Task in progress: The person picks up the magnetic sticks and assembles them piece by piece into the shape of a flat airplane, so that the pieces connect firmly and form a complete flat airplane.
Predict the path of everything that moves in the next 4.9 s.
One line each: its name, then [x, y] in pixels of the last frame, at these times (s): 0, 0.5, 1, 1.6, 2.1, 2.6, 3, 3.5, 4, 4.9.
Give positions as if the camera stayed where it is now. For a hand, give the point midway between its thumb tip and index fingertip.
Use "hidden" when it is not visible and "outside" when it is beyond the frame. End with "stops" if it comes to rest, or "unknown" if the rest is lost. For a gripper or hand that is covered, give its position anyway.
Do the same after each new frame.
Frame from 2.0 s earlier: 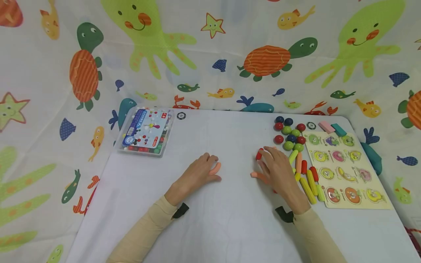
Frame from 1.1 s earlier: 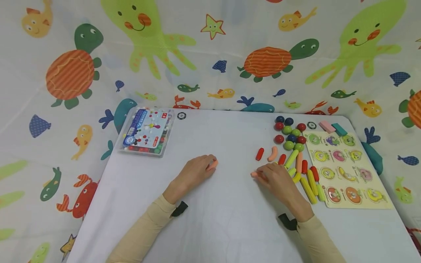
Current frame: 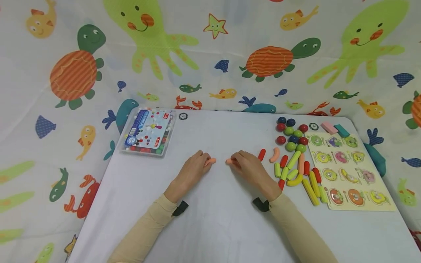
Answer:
pink curved magnetic stick: [210, 161] [211, 162] [208, 172] [208, 176] [207, 176] [207, 175] [208, 174] [209, 174] stops
pink curved magnetic stick: [230, 161] [221, 161] [215, 161] [217, 161] [221, 161] [219, 159] [217, 157] [217, 157] [217, 157] [214, 153]
short red magnetic stick: [262, 155] [262, 155] [262, 155] [262, 155] [260, 157] [249, 156] [234, 158] [231, 159] [228, 157] [227, 153]
left hand: [207, 163] [207, 165] [208, 165] [209, 164] [212, 163] [210, 162] [209, 161] [209, 160] [209, 160] [212, 177]
right hand: [227, 164] [218, 163] [217, 163] [221, 160] [254, 154] [245, 157] [229, 160] [226, 160] [224, 159] [244, 153]

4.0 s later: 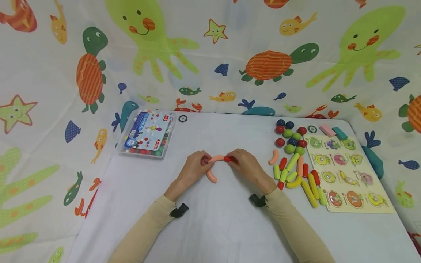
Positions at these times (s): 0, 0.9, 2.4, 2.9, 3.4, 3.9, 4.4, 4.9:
short light green magnetic stick: [276, 172] hidden [267, 167] [238, 170] [226, 176] [225, 177] stops
left hand: [208, 162] [212, 179] [211, 178] [211, 177] [212, 176] [212, 176] [212, 176] [210, 164]
right hand: [224, 161] [244, 155] [262, 169] [234, 172] [221, 177] [220, 179] stops

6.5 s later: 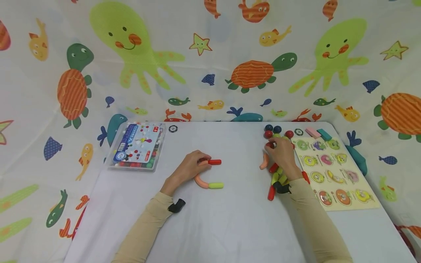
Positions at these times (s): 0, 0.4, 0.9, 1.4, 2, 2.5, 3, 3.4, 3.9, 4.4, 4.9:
red magnetic ball: [270, 145] [269, 145] [248, 146] [228, 159] [225, 160] [223, 162] stops
right hand: [264, 144] [263, 144] [244, 145] [223, 160] [220, 162] [218, 164] [232, 157] [267, 154] [271, 165] [269, 165] [270, 159]

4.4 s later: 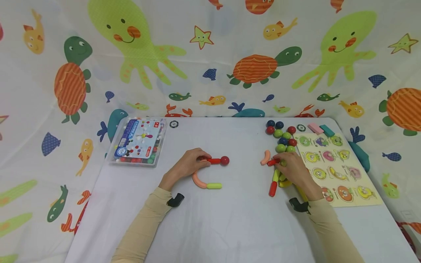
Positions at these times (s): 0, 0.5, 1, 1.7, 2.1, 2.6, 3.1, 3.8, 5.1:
green magnetic ball: [280, 148] [280, 148] [281, 148] [275, 148] [246, 165] [229, 181] [226, 183] stops
left hand: [207, 162] [206, 162] [205, 161] [212, 186] [213, 188] [214, 187] [214, 186] [205, 163] [211, 161]
right hand: [271, 161] [272, 156] [278, 147] [270, 147] [243, 165] [224, 182] [221, 185] [239, 167] [267, 162]

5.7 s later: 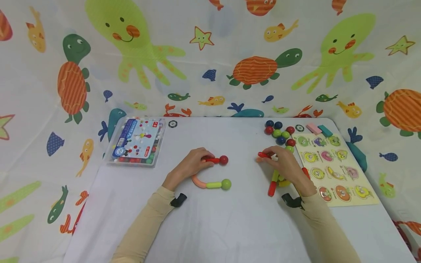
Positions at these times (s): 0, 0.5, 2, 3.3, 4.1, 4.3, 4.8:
short red magnetic stick: [264, 155] [233, 145] [222, 150] stops
dark blue magnetic ball: [281, 140] [281, 140] [281, 140] [281, 140] [281, 140] [281, 140] [242, 136]
left hand: [210, 163] [210, 163] [210, 163] [216, 153] [217, 156] stops
right hand: [259, 157] [228, 147] [225, 169] [279, 136] [280, 139] [278, 140] [240, 137]

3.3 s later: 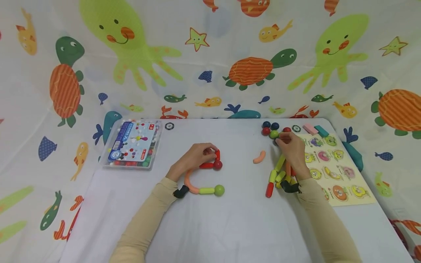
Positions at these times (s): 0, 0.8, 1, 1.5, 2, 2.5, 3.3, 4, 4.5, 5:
dark blue magnetic ball: [278, 141] [278, 141] [278, 141] [239, 137] [217, 143] stops
pink curved magnetic stick: [261, 158] [261, 158] [261, 158] [261, 158] [261, 158] [261, 158] [261, 158] [258, 159] [254, 153] [253, 149]
left hand: [213, 155] [214, 158] [214, 158] [214, 158] [214, 158] [214, 158] [213, 158] [208, 153] [207, 152] [206, 146]
right hand: [276, 137] [277, 140] [275, 141] [237, 138] [216, 143] [214, 145] [244, 142] [254, 160] [251, 154] [252, 150]

